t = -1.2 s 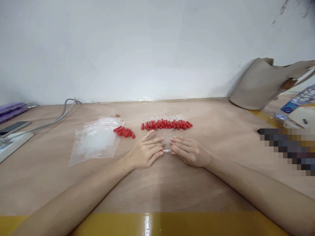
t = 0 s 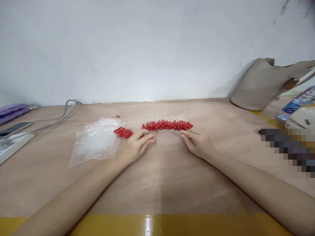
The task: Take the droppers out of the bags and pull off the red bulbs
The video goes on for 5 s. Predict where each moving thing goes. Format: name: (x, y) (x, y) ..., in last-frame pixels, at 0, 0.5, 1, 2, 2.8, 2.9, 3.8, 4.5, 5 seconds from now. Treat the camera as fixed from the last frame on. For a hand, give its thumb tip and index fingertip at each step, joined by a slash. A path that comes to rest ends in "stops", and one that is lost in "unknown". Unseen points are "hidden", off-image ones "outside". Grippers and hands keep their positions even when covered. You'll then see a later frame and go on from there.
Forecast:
red rubber bulb: (151, 138) (118, 123) (116, 128) hidden hidden hidden hidden hidden hidden
red rubber bulb: (147, 126) (147, 126) (147, 126) (146, 126) (157, 142) (157, 143) (159, 148) (159, 152) (146, 144)
clear glass dropper tube: hidden hidden hidden hidden (170, 143) (170, 143) (170, 147) (172, 152) (174, 140)
red rubber bulb: (143, 127) (143, 127) (143, 127) (142, 126) (131, 125) stops
left hand: (150, 139)/(153, 135) (122, 123)/(120, 123) (119, 121)/(117, 124) (144, 124)/(140, 129) (155, 145)/(155, 144) (156, 145)/(156, 143) (162, 150)/(166, 146) (161, 154)/(164, 152) (147, 145)/(150, 143)
right hand: (184, 136)/(180, 133) (186, 135)/(181, 133) (181, 138)/(179, 135) (184, 133)/(180, 132) (172, 149)/(168, 138) (172, 148)/(168, 140) (171, 151)/(164, 146) (173, 155)/(168, 152) (180, 145)/(174, 142)

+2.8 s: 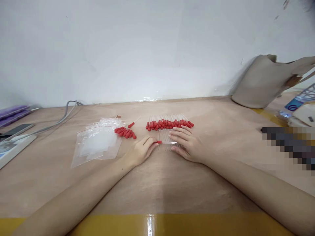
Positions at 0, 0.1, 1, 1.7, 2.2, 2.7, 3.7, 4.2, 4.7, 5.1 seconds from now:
red rubber bulb: (158, 142) (158, 143) (160, 148) (160, 151) (147, 145) (120, 126) hidden hidden hidden hidden
clear glass dropper tube: (170, 142) (170, 143) (171, 147) (173, 151) (175, 140) (169, 133) (160, 139) hidden hidden hidden
red rubber bulb: (131, 125) (131, 125) (131, 125) (131, 125) (131, 125) (131, 125) (131, 125) (132, 124) (130, 121) (151, 146)
clear glass dropper tube: (137, 119) (137, 119) (137, 119) (137, 119) (137, 119) (137, 119) (137, 119) (138, 118) (135, 114) (157, 130)
left hand: (156, 145)/(156, 143) (157, 145)/(157, 143) (163, 150)/(167, 146) (162, 154)/(165, 151) (148, 145)/(151, 143) (122, 123)/(122, 120) (160, 147)/(161, 140) (135, 121)/(131, 119) (138, 121)/(132, 126) (154, 139)/(151, 147)
right hand: (173, 148)/(169, 137) (173, 148)/(169, 139) (172, 150)/(165, 146) (174, 154)/(169, 152) (181, 144)/(175, 141) (177, 138)/(172, 134) (161, 145)/(164, 142) (162, 148)/(163, 140) (162, 150)/(161, 141) (176, 136)/(175, 133)

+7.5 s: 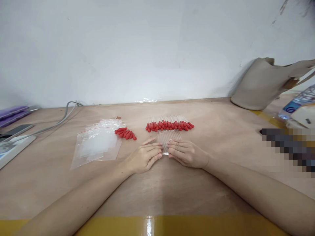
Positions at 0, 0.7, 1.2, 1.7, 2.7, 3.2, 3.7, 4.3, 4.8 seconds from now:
red rubber bulb: (159, 154) (148, 141) (123, 128) hidden hidden hidden hidden hidden hidden
clear glass dropper tube: (171, 154) (170, 145) (170, 137) (168, 136) (161, 142) hidden hidden hidden hidden
red rubber bulb: hidden hidden (147, 127) (147, 127) (147, 127) (147, 127) (151, 134) (158, 145) (160, 147)
left hand: (160, 156)/(164, 154) (149, 143)/(150, 141) (126, 130)/(124, 128) (140, 132)/(139, 134) (158, 138)/(155, 137) (144, 125)/(145, 123) unknown
right hand: (171, 156)/(167, 153) (177, 148)/(173, 144) (176, 143)/(172, 138) (175, 141)/(171, 138) (161, 156)/(162, 142) (162, 148)/(163, 142) (168, 143)/(168, 139) (168, 148)/(164, 139) (168, 148)/(164, 143)

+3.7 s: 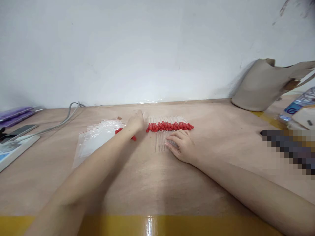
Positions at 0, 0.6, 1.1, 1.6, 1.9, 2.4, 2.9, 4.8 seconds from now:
red rubber bulb: (151, 134) (157, 145) (159, 147) (159, 152) (159, 154) (159, 151) (159, 150) (117, 123)
clear glass dropper tube: hidden (169, 145) (170, 147) (170, 151) (170, 154) (171, 151) (171, 149) (183, 133)
right hand: (167, 143)/(167, 139) (167, 148)/(164, 140) (167, 149)/(163, 144) (168, 153)/(164, 151) (168, 156)/(165, 153) (169, 154)/(165, 152) (167, 152)/(162, 150) (188, 136)/(184, 133)

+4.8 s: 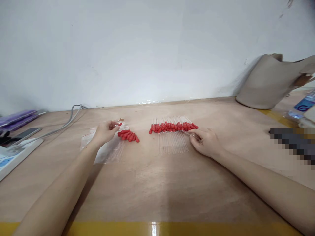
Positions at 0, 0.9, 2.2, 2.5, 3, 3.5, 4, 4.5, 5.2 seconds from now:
red rubber bulb: (120, 125) (121, 132) hidden hidden hidden hidden hidden hidden hidden
clear glass dropper tube: (188, 133) (188, 141) hidden hidden hidden hidden hidden hidden hidden
red rubber bulb: (151, 131) (151, 131) (151, 129) (151, 128) (153, 142) (164, 151) (165, 152) (166, 155) (164, 158)
clear glass dropper tube: hidden hidden hidden hidden (165, 134) (177, 150) (177, 152) (178, 155) (177, 157)
left hand: (120, 126)/(119, 125) (163, 157)/(165, 143) (153, 130)/(153, 128) (153, 128)/(154, 127) (148, 148)/(150, 145) (156, 155)/(160, 154) (168, 153)/(170, 149) (168, 156)/(172, 153) (166, 160)/(169, 158)
right hand: (193, 136)/(188, 133) (190, 140)/(186, 137) (182, 142)/(181, 135) (186, 141)/(180, 136) (187, 137)/(184, 131) (178, 152)/(173, 146) (175, 154)/(171, 147) (174, 157)/(170, 153) (178, 161)/(173, 156)

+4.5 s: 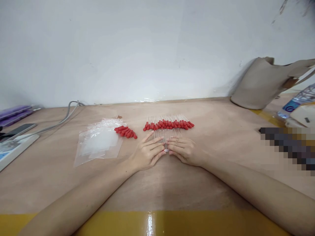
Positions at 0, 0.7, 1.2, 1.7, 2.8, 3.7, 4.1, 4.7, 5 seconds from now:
red rubber bulb: (162, 151) (160, 154) (140, 130) (118, 124) hidden hidden hidden hidden hidden
clear glass dropper tube: (173, 151) (173, 153) (179, 132) (181, 134) (180, 139) hidden hidden hidden hidden
red rubber bulb: hidden hidden hidden hidden (147, 124) (146, 124) (145, 121) (162, 141) (163, 142)
clear glass dropper tube: hidden hidden hidden hidden hidden hidden (152, 112) (174, 141) (175, 142)
left hand: (164, 152)/(168, 149) (162, 155)/(165, 154) (139, 132)/(141, 129) (118, 124)/(115, 125) (161, 151)/(161, 143) (147, 122)/(144, 126) (146, 124)/(144, 125) (158, 145)/(157, 147) (166, 148)/(168, 138)
right hand: (170, 153)/(166, 149) (174, 156)/(169, 152) (184, 137)/(180, 134) (184, 137)/(179, 134) (174, 148)/(175, 139) (183, 132)/(181, 133) (184, 131)/(182, 128) (175, 145)/(170, 135) (175, 145)/(171, 142)

